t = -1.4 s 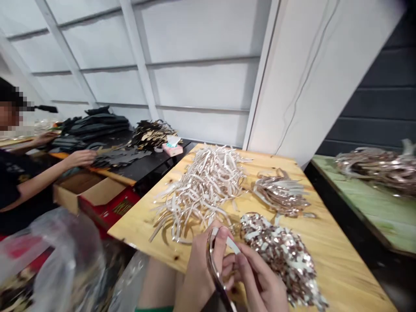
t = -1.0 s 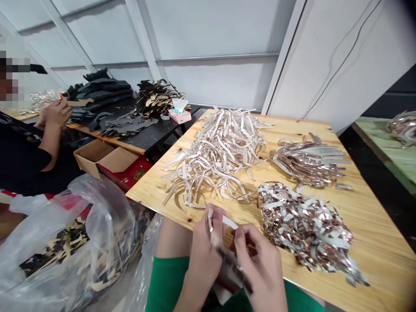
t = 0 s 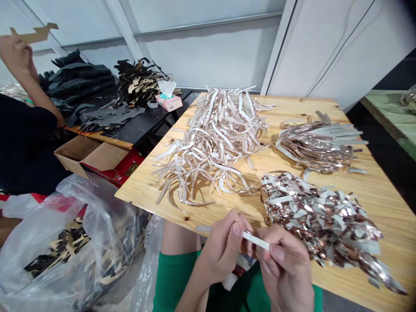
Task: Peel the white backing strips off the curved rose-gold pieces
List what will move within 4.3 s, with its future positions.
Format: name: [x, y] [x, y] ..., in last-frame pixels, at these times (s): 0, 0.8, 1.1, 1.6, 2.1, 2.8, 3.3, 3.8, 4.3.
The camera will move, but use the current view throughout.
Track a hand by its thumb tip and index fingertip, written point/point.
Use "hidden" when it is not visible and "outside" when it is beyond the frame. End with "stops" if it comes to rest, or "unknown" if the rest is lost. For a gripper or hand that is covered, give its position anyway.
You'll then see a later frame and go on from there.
curved rose-gold strip: [240, 234] [245, 238] [245, 235] [244, 238] [248, 227] [220, 232] [222, 225] [226, 220] [217, 231]
white backing strip: [256, 241] [254, 246] [262, 245] [283, 254] [311, 262] [264, 213] [276, 222] [270, 230] [264, 212]
left hand: [240, 222]/[243, 244] [263, 251]/[240, 249] [244, 225]/[243, 256] [263, 234]/[260, 257] [245, 213]/[251, 243] [224, 228]/[238, 242] [232, 216]/[246, 241] [221, 203]/[225, 232] [211, 228]/[225, 247]
right hand: [270, 238]/[264, 264] [251, 236]/[248, 262] [271, 233]/[270, 264] [298, 247]/[292, 277] [356, 280]/[341, 304] [242, 228]/[234, 244] [261, 223]/[259, 252] [300, 224]/[283, 245] [238, 226]/[231, 236]

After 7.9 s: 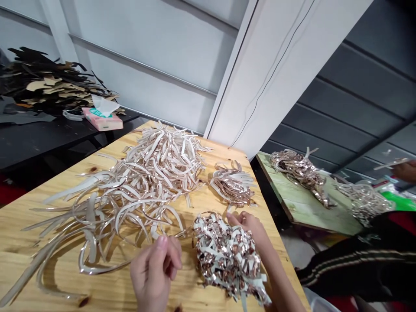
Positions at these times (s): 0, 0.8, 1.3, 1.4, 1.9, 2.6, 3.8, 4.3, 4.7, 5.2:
curved rose-gold strip: hidden [264, 238] outside outside outside outside [125, 306] [135, 292] [121, 301] [146, 278]
white backing strip: hidden hidden [171, 272] [162, 274] [145, 282] hidden [152, 303] [162, 292] [152, 293] [174, 278]
left hand: [162, 235]/[177, 270] [212, 252]/[200, 228] [159, 268]/[178, 271] [151, 273]/[172, 274] [131, 279]/[148, 276] [148, 271]/[166, 263] [129, 296]/outside [109, 294]/[146, 309] [135, 309]/[147, 311] [145, 272]/[163, 289]
right hand: [229, 212]/[241, 226] [291, 248]/[281, 244] [181, 278]/[179, 269] [171, 280]/[168, 272] [166, 255]/[164, 265] [153, 267]/[151, 285] unknown

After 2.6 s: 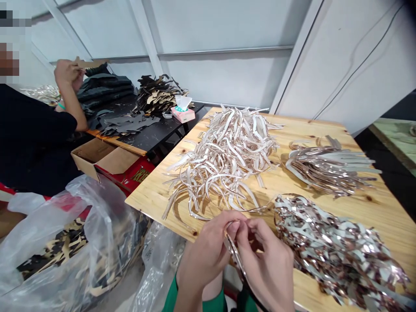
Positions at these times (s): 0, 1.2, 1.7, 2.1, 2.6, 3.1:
curved rose-gold strip: [234, 251] [227, 241] [232, 235] [223, 236] [236, 229] [237, 229]
white backing strip: hidden [247, 248] [254, 244] [246, 241] [260, 238] [275, 241]
left hand: [236, 224]/[250, 224] [231, 234]/[239, 259] [217, 228]/[240, 250] [240, 245]/[241, 252] [236, 223]/[250, 243] [235, 220]/[244, 248]

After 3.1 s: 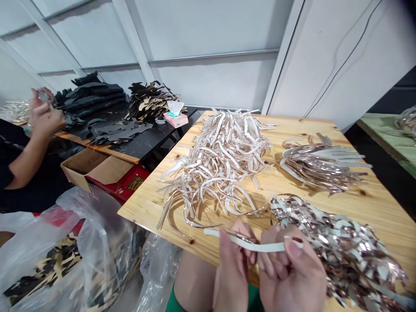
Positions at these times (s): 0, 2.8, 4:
white backing strip: [272, 247] hidden [259, 266]
left hand: [229, 227]/[242, 256] [187, 247]/[187, 246] [195, 218]/[185, 203]

